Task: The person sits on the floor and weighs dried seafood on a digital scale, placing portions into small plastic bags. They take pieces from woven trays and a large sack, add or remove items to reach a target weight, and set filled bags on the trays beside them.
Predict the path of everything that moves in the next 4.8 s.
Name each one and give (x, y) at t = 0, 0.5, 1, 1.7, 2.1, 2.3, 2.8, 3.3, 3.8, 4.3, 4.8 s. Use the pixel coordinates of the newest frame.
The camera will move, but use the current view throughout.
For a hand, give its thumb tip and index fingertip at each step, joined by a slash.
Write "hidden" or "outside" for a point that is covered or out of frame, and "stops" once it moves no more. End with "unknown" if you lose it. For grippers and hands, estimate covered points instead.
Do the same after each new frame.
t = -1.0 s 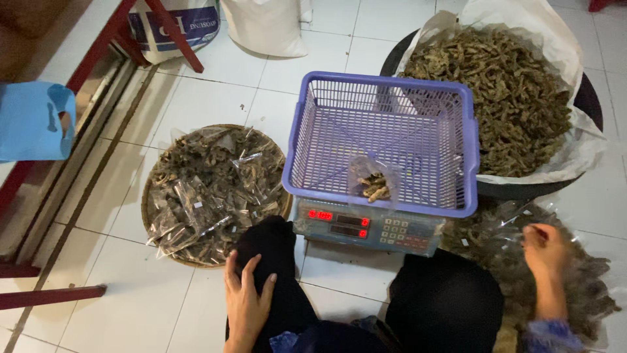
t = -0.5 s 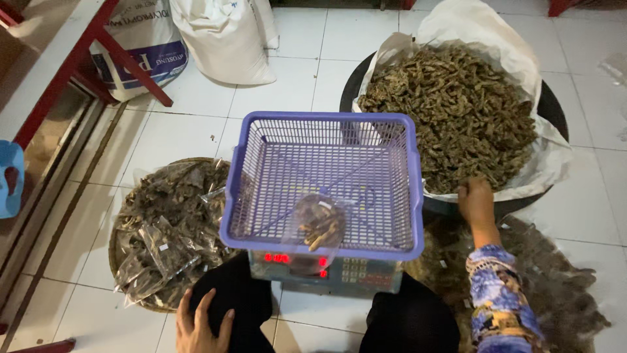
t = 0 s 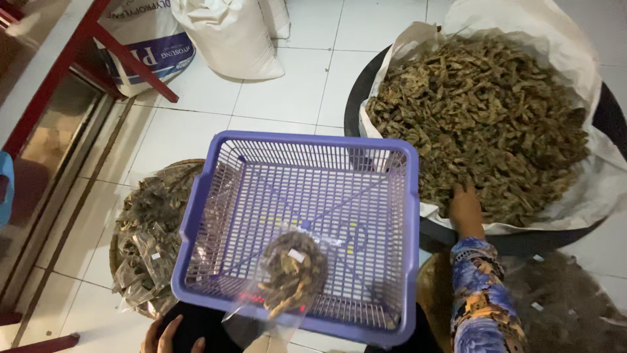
small clear plastic bag of dried seafood: (291, 272) (291, 272) (291, 272) (291, 272) (291, 272) (291, 272) (291, 272) (291, 272) (291, 272) (306, 264) outside
piece of dried seafood: hidden hidden (482, 235) outside (239, 320) hidden hidden hidden hidden hidden hidden
left hand: (205, 329)/(177, 310) (207, 328)/(182, 310) (184, 349)/(158, 328) outside/(136, 352) outside/(135, 350) outside/(138, 349) stops
right hand: (454, 192)/(453, 174) (450, 192)/(451, 179) (488, 240)/(512, 236) outside (255, 337)/(237, 337) (245, 331)/(225, 330) outside outside outside (295, 315)/(297, 316) outside

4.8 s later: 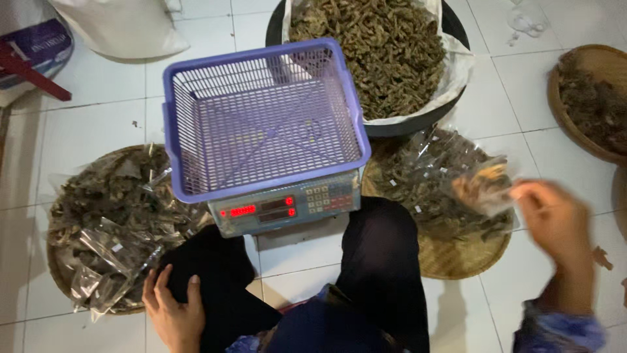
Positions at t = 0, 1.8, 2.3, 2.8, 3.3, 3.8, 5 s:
small clear plastic bag of dried seafood: (116, 249) (116, 249) (111, 232) (93, 238) (42, 152) (272, 108) (292, 155)
left hand: (195, 277)/(167, 267) (118, 236)/(103, 230) (100, 204)/(79, 198) (83, 216)/(82, 216) outside (255, 107)/(256, 97) (134, 239)/(126, 237)

